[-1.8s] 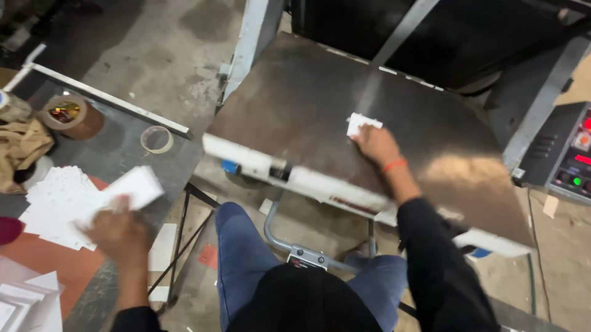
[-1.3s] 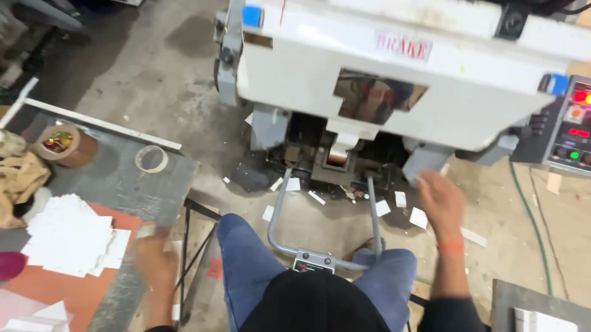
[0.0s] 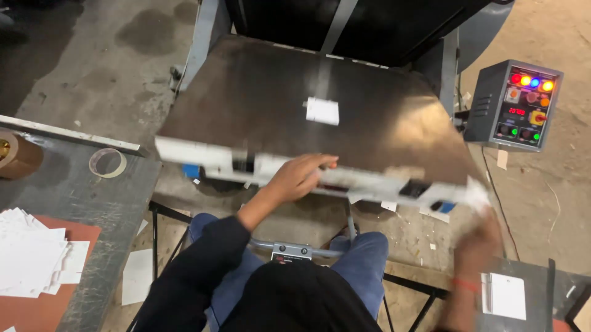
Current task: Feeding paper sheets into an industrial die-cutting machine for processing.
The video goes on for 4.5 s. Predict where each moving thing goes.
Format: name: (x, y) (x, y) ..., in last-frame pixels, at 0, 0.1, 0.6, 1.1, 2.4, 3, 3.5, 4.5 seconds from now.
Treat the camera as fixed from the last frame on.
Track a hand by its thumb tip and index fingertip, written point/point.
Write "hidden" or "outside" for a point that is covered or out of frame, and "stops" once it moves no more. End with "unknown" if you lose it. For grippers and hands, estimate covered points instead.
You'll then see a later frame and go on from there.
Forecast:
white paper card: (323, 111) (323, 111) (184, 196) (30, 240) hidden hidden hidden hidden
white paper card: (477, 195) (401, 167) (308, 135) hidden (326, 56) (283, 204) (39, 232) hidden
white paper card: (507, 295) (507, 295) hidden hidden (525, 253) (307, 149) (313, 52) hidden
white paper card: hidden hidden hidden hidden hidden (499, 278) (494, 284) (487, 293)
left hand: (318, 173)/(333, 157) (332, 171)/(336, 151) (197, 217)/(198, 211) (59, 262)/(46, 253) (297, 206)/(295, 203) (275, 229)/(284, 214) (46, 249)/(42, 242) (253, 228)/(253, 221)
right hand: (482, 225)/(483, 209) (405, 196)/(408, 175) (316, 150)/(307, 138) (329, 71)/(325, 70) (520, 286)/(524, 269) (315, 166)/(306, 155) (302, 71)/(317, 44) (459, 285)/(472, 298)

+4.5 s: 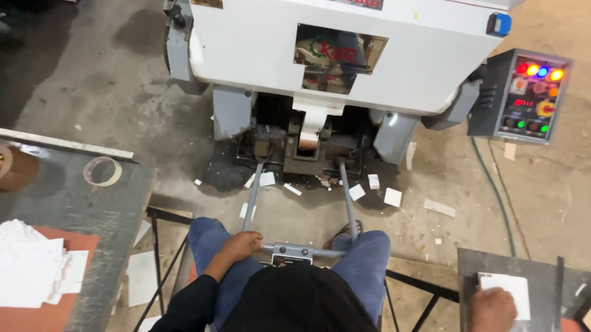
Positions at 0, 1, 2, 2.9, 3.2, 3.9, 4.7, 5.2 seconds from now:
white paper card: (506, 295) (311, 159) hidden hidden (314, 146) (60, 251) hidden hidden
white paper card: hidden (519, 280) (519, 280) (516, 282) (430, 183) (308, 109) hidden hidden
white paper card: hidden hidden hidden hidden (503, 294) (503, 294) (513, 278) (516, 288)
left hand: (262, 247)/(261, 239) (286, 244)/(291, 223) unknown
right hand: (475, 286)/(491, 299) (315, 173)/(309, 162) (464, 232)/(470, 226) (519, 300)/(518, 285) (440, 210)/(440, 193) (300, 120)/(308, 112) (485, 283)/(502, 292) (502, 295)/(504, 301)

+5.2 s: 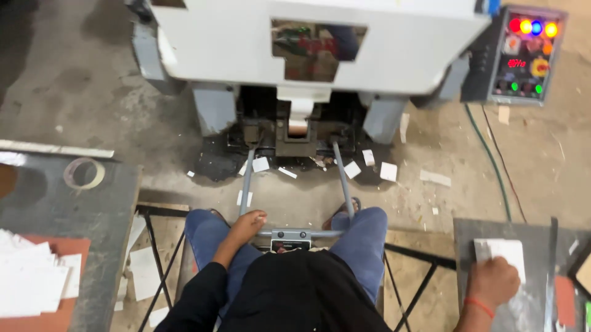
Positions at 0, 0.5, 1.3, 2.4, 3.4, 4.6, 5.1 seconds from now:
white paper card: hidden (302, 109) (18, 271) hidden hidden hidden hidden
white paper card: (505, 258) (414, 163) (281, 84) hidden (292, 208) hidden hidden
white paper card: hidden (505, 265) hidden (513, 248) (300, 152) hidden hidden
left hand: (265, 221)/(265, 214) (313, 152)/(314, 141) (35, 295)/(34, 288) (276, 229)/(275, 219) (297, 232)/(296, 203) (232, 222)/(233, 212) (269, 219)/(268, 212)
right hand: (492, 265)/(495, 270) (429, 182)/(426, 165) (289, 92)/(294, 80) (502, 261)/(512, 259) (304, 164)/(299, 150) (479, 256)/(529, 251) (501, 264)/(512, 265)

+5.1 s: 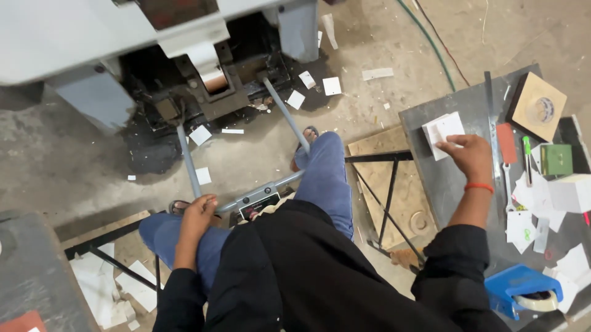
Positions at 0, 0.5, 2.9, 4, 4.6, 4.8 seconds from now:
white paper card: (448, 132) (339, 79) (119, 56) outside hidden hidden
white paper card: hidden hidden hidden (420, 143) (443, 132) (445, 135)
left hand: (217, 202)/(214, 196) (229, 137)/(228, 125) (245, 137)/(251, 128) outside (216, 210)/(210, 198) (231, 211)/(228, 202)
right hand: (441, 145)/(451, 141) (368, 102)/(357, 84) (319, 53)/(306, 38) outside (431, 146)/(453, 145) (437, 146)/(457, 155)

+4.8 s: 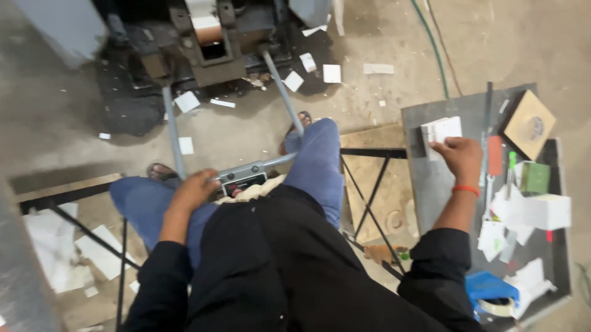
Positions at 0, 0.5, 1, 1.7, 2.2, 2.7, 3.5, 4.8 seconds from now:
white paper card: hidden hidden (197, 82) outside hidden hidden hidden hidden
white paper card: (446, 133) (441, 141) (206, 80) outside hidden hidden (188, 94) hidden
white paper card: hidden hidden (445, 140) (445, 140) (445, 140) (454, 139) (251, 75) hidden
white paper card: hidden hidden hidden hidden hidden hidden (446, 151) (453, 133)
left hand: (218, 182)/(214, 172) (204, 185)/(205, 177) (231, 121)/(213, 91) outside (157, 199)/(151, 187) (235, 192)/(235, 186) (247, 117)/(228, 92) (135, 192)/(131, 182)
right hand: (433, 143)/(450, 155) (451, 141)/(453, 140) (259, 90)/(242, 70) outside (400, 129)/(397, 122) (438, 148)/(449, 148) (280, 96)/(267, 79) (434, 138)/(449, 144)

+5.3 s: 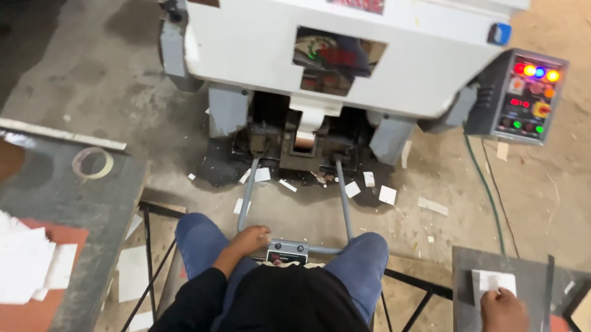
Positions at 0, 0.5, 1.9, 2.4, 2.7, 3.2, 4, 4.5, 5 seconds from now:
white paper card: (499, 287) (483, 208) hidden hidden hidden (304, 152) (34, 276) hidden hidden
white paper card: hidden (502, 295) (502, 295) (502, 290) (507, 301) (396, 183) (313, 77) hidden hidden
left hand: (269, 242)/(269, 237) (312, 216)/(317, 212) (210, 216)/(211, 206) (276, 253)/(275, 249) (277, 240)/(278, 234) (324, 189)/(326, 176) (50, 301)/(40, 292) (248, 239)/(246, 228) (265, 237)/(263, 232)
right hand: (486, 290)/(493, 294) (476, 238)/(473, 229) (449, 271)/(447, 265) (499, 298)/(502, 306) (495, 312)/(493, 314) (408, 210)/(406, 193) (313, 91)/(321, 74) (466, 262)/(467, 259) (507, 305)/(512, 311)

